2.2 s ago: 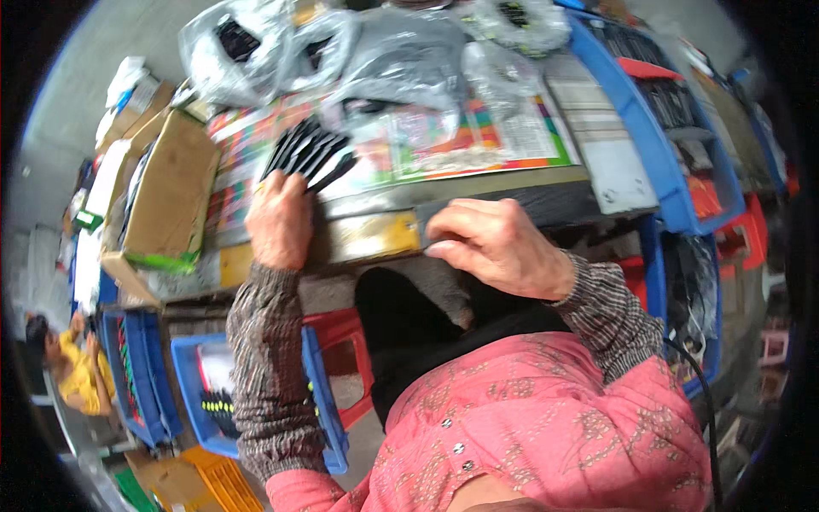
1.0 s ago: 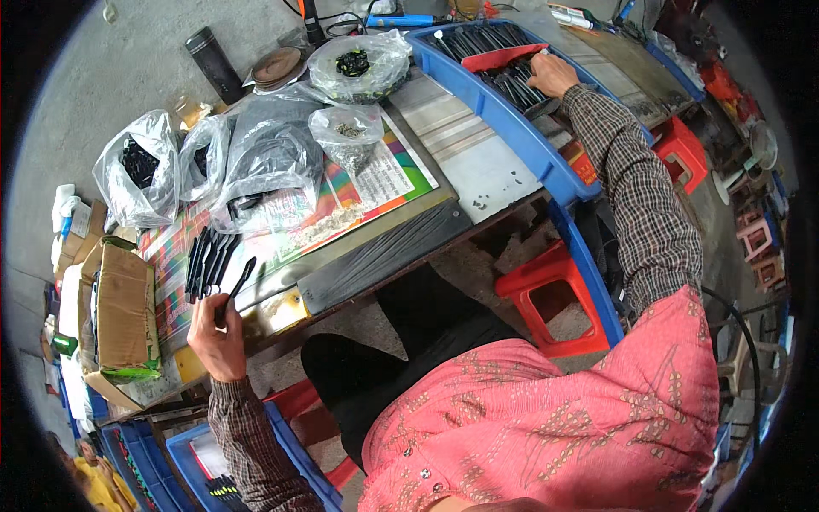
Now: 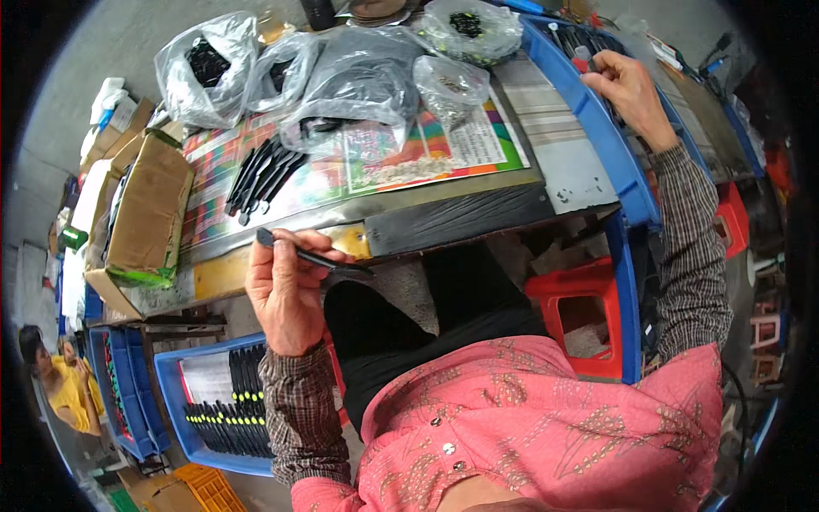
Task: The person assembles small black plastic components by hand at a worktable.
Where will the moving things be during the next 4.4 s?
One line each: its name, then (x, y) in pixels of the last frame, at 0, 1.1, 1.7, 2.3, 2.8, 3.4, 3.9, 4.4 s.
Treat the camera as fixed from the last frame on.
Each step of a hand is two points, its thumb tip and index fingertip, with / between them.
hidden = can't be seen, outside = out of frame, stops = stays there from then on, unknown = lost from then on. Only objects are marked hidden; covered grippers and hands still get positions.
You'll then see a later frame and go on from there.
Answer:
black plastic leg with rounded head: (311, 255) (259, 112) (286, 79) (284, 80) (292, 91) (375, 255) (348, 294) (328, 316)
black plastic leg with pointed tip: hidden (434, 165) (438, 175) (437, 176) (440, 167) (398, 232) (399, 297) (389, 318)
left hand: (281, 242)/(298, 241) (274, 111)/(265, 115) (281, 93)/(277, 88) (281, 89)/(279, 83) (301, 96)/(300, 92) (383, 265)/(373, 241) (368, 299)/(370, 290) (347, 319)/(350, 311)
right hand: (586, 75)/(604, 82) (424, 171)/(422, 162) (431, 201)/(431, 171) (432, 200)/(430, 168) (435, 186)/(436, 168) (399, 252)/(389, 241) (388, 297)/(394, 296) (382, 329)/(377, 317)

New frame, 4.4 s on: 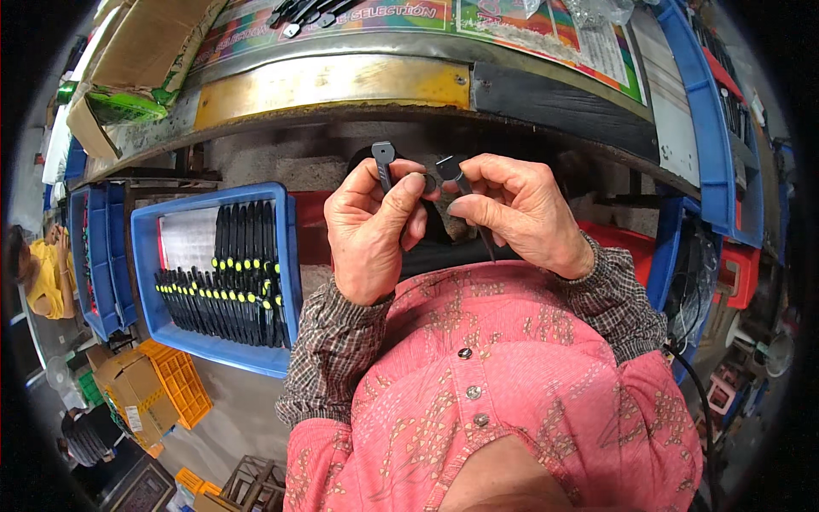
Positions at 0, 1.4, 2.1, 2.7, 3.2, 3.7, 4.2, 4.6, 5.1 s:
black plastic leg with rounded head: (384, 170) (405, 173) (405, 173) (406, 174) (408, 174) (405, 172) (403, 171) (395, 171) (421, 202)
black plastic leg with pointed tip: (468, 195) (455, 223) stops
left hand: (414, 179)/(417, 171) (427, 186)/(426, 178) (427, 187)/(428, 181) (427, 186)/(428, 181) (431, 186)/(429, 180) (428, 182)/(428, 178) (425, 181)/(427, 175) (405, 177)/(409, 173) (419, 210)/(422, 205)
right hand: (457, 205)/(451, 189) (443, 225)/(449, 213) (443, 222)/(449, 212) (443, 220)/(450, 215) (443, 220)/(450, 215) (441, 218)/(448, 216) (441, 217)/(443, 214) (441, 217)/(441, 212) (443, 216)/(436, 192)

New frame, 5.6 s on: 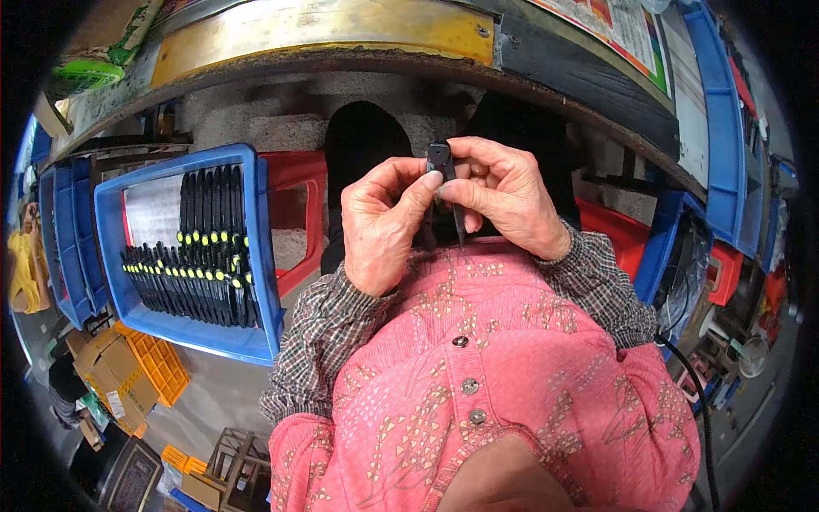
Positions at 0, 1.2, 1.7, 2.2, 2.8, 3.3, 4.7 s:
black plastic leg with rounded head: (435, 166) (440, 173) (441, 183) (443, 181) (448, 185) (447, 181) (473, 174)
black plastic leg with pointed tip: (456, 198) (448, 211) (445, 218) (441, 225) hidden hidden hidden
left hand: (437, 177)/(438, 170) (440, 174)/(442, 170) (444, 183)/(444, 184) (452, 185)/(445, 186) (454, 193)/(450, 192) (451, 190)/(452, 193) (475, 186)/(475, 184)
right hand: (444, 187)/(435, 156) (442, 187)/(431, 147) (449, 174)/(438, 167) (451, 170)/(453, 172) (453, 171)/(463, 177) (457, 170)/(463, 179) (484, 165)/(494, 168)

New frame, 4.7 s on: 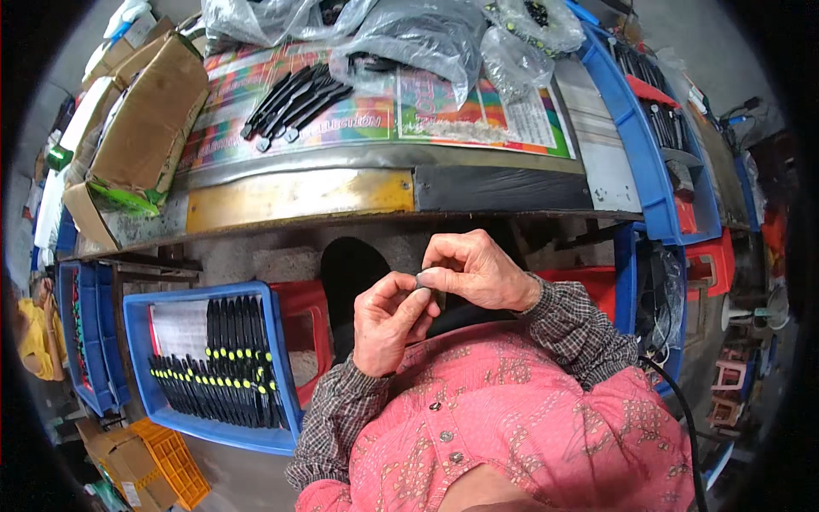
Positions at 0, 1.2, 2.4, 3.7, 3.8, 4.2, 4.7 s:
black plastic leg with rounded head: (421, 284) (406, 256) (368, 267) (402, 286) (410, 289) (424, 292) (429, 292)
black plastic round cap with stem: hidden hidden hidden (425, 195) (436, 213) (447, 253) (443, 267)
left hand: (425, 292)/(425, 291) (404, 268)/(405, 270) (363, 276)/(365, 276) (400, 297)/(405, 297) (407, 301)/(414, 299) (422, 304)/(427, 303) (426, 304)/(430, 301)
right hand: (425, 276)/(436, 276) (435, 80)/(436, 82) outside (433, 166)/(423, 166) (445, 187)/(436, 187) (450, 233)/(452, 229) (444, 249)/(438, 241)

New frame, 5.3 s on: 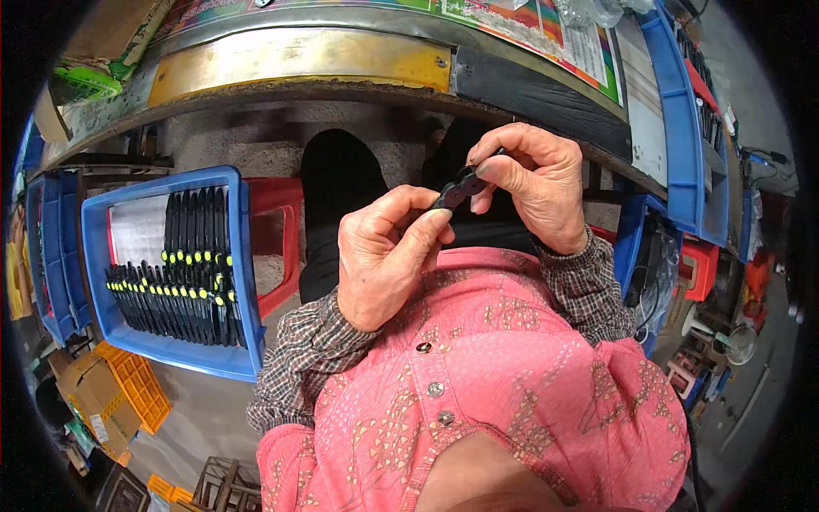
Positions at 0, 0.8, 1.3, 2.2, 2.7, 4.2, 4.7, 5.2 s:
black plastic leg with rounded head: (447, 200) (452, 215) (460, 220) (450, 218) (451, 218) (430, 176) (434, 174) (441, 170)
black plastic round cap with stem: (472, 180) (475, 200) (474, 212) (457, 204) (456, 206) (440, 162) (443, 162) (448, 157)
left hand: (444, 217)/(449, 213) (450, 227)/(449, 215) (450, 234)/(456, 219) (446, 220)/(448, 226) (449, 218)/(450, 225) (432, 183)/(433, 180) (434, 182)/(435, 179) (442, 178)/(443, 176)
right hand: (477, 166)/(472, 160) (491, 193)/(481, 181) (488, 208)/(482, 195) (456, 181)/(452, 190) (455, 182)/(453, 190) (607, 37)/(602, 30) (583, 2)/outside outside

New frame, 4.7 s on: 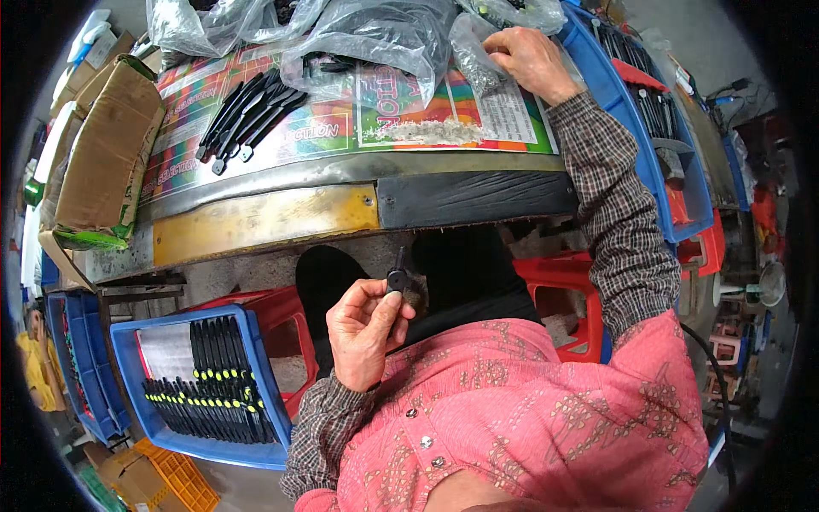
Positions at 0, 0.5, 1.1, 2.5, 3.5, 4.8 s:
black plastic leg with rounded head: (394, 288) (400, 282) (396, 285) (392, 299) (393, 300) (401, 304)
black plastic round cap with stem: (399, 275) (403, 269) (400, 272) (397, 283) (396, 282) (404, 292)
tiny metal screw: hidden hidden (502, 49) (400, 295) hidden hidden
left hand: (395, 295)/(397, 291) (401, 289)/(403, 286) (397, 292)/(400, 289) (400, 309)/(396, 295) (400, 308)/(402, 298) (404, 309)/(408, 308)
right hand: (495, 53)/(492, 47) (493, 49)/(490, 45) (505, 48)/(507, 43) (409, 299)/(412, 290) (396, 291)/(396, 289) (402, 273)/(400, 285)

